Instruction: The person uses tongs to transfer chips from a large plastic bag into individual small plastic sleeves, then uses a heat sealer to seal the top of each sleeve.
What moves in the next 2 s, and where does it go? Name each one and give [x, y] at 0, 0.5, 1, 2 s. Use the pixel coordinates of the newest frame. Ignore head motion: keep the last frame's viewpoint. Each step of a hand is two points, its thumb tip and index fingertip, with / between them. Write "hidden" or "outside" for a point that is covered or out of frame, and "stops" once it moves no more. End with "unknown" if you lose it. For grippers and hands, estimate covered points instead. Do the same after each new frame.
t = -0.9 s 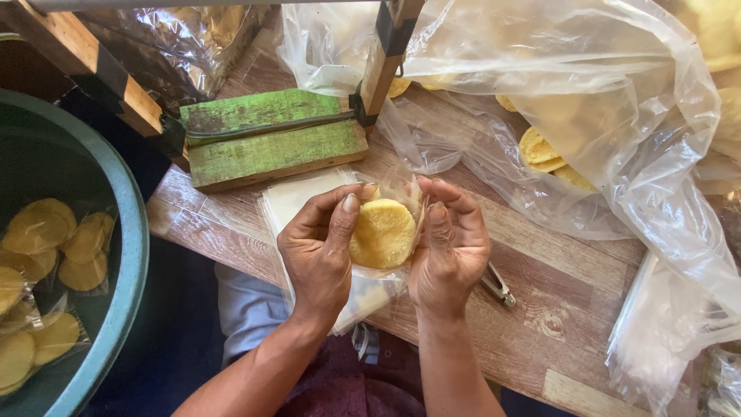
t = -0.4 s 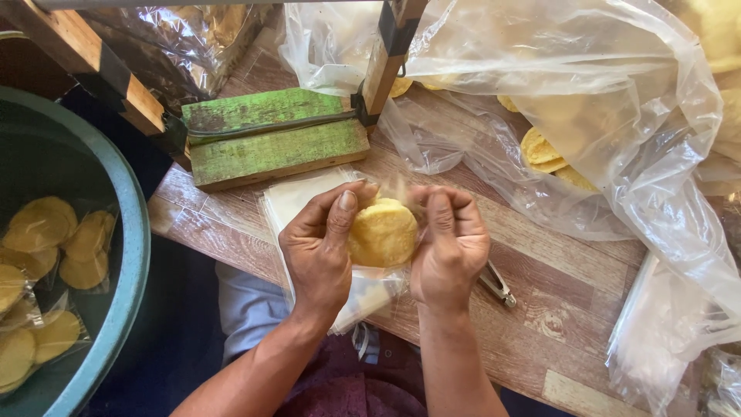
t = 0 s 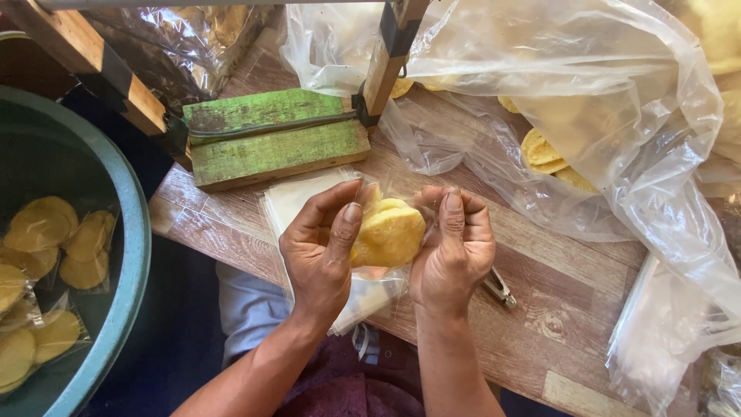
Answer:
left hand: [352, 208]/[351, 182] [347, 192]/[358, 193] [344, 188]/[351, 192] [369, 186]/[374, 176]
right hand: [456, 197]/[449, 193] [459, 206]/[452, 204] [448, 203]/[467, 189] [409, 192]/[406, 187]

